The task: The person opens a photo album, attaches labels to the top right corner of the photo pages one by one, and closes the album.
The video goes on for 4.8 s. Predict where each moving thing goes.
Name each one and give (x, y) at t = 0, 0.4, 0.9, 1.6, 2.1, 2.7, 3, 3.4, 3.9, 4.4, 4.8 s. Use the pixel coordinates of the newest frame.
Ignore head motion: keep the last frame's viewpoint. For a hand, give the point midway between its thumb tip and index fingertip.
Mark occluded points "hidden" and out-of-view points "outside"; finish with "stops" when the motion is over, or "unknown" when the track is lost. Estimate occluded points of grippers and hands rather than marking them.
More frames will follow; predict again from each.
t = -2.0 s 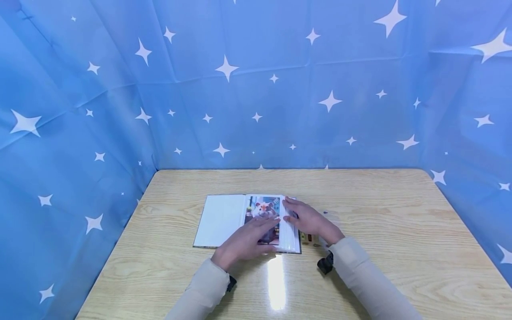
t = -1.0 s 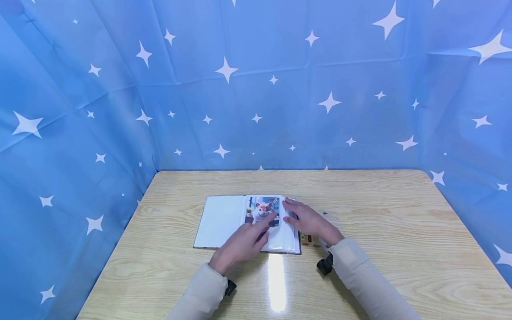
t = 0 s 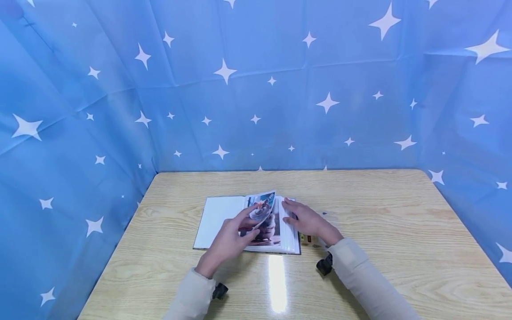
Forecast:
left hand: (265, 218) (244, 209) (222, 204) (210, 210) (211, 216) (210, 219) (210, 220) (210, 219) (210, 218) (211, 217) (212, 213)

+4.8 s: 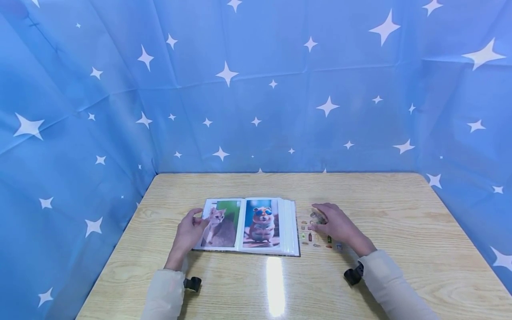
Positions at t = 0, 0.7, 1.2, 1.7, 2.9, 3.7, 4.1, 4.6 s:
clear sticker sheet: (319, 233) (319, 232) (321, 232) (321, 232) (323, 227) (311, 225) (304, 230) (304, 230)
left hand: (211, 214) (219, 212) (229, 210) (249, 209) (282, 210) (305, 202) (301, 201) (300, 201)
right hand: (318, 215) (320, 215) (319, 215) (322, 211) (324, 205) (316, 203) (309, 206) (309, 207)

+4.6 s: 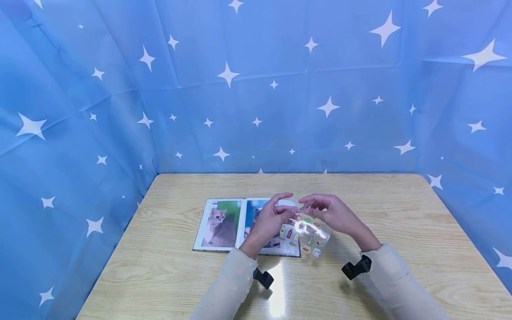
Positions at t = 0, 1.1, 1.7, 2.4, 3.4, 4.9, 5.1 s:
clear sticker sheet: (305, 230) (297, 231) (298, 233) (298, 232) (306, 236) (327, 242) (328, 242)
left hand: (301, 201) (300, 202) (301, 203) (301, 205) (303, 209) (312, 213) (312, 212)

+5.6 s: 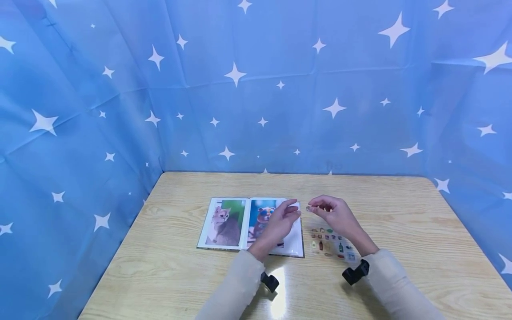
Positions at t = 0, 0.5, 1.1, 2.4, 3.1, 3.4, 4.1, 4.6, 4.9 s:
small sticker label: (308, 208) (305, 208) (296, 206) (252, 198) (243, 201) stops
left hand: (306, 205) (287, 203) (252, 206) (242, 220) stops
right hand: (316, 208) (313, 206) (304, 204) (259, 198) (249, 199) stops

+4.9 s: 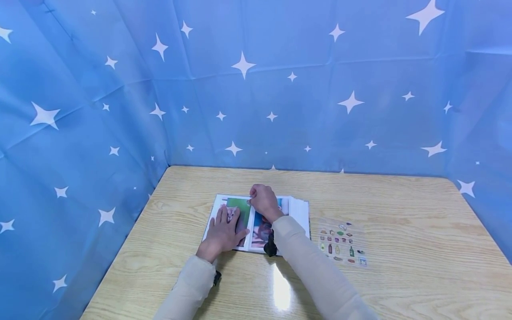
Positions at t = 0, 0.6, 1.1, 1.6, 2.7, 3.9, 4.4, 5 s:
right hand: (255, 200) (255, 200) (258, 197) (258, 192) (256, 195) (258, 191) (280, 188) (315, 201)

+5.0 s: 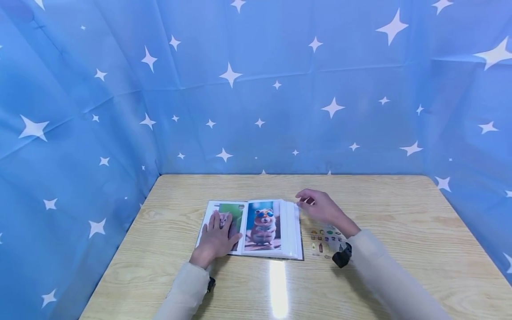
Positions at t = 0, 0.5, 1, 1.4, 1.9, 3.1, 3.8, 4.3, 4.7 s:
clear sticker sheet: (327, 242) (327, 242) (327, 242) (332, 243) (332, 242) (329, 244) (327, 236) (321, 227) (307, 240)
right hand: (304, 201) (331, 212) (341, 223) (340, 227) (340, 227) (340, 223) (339, 211) (334, 204) (323, 208)

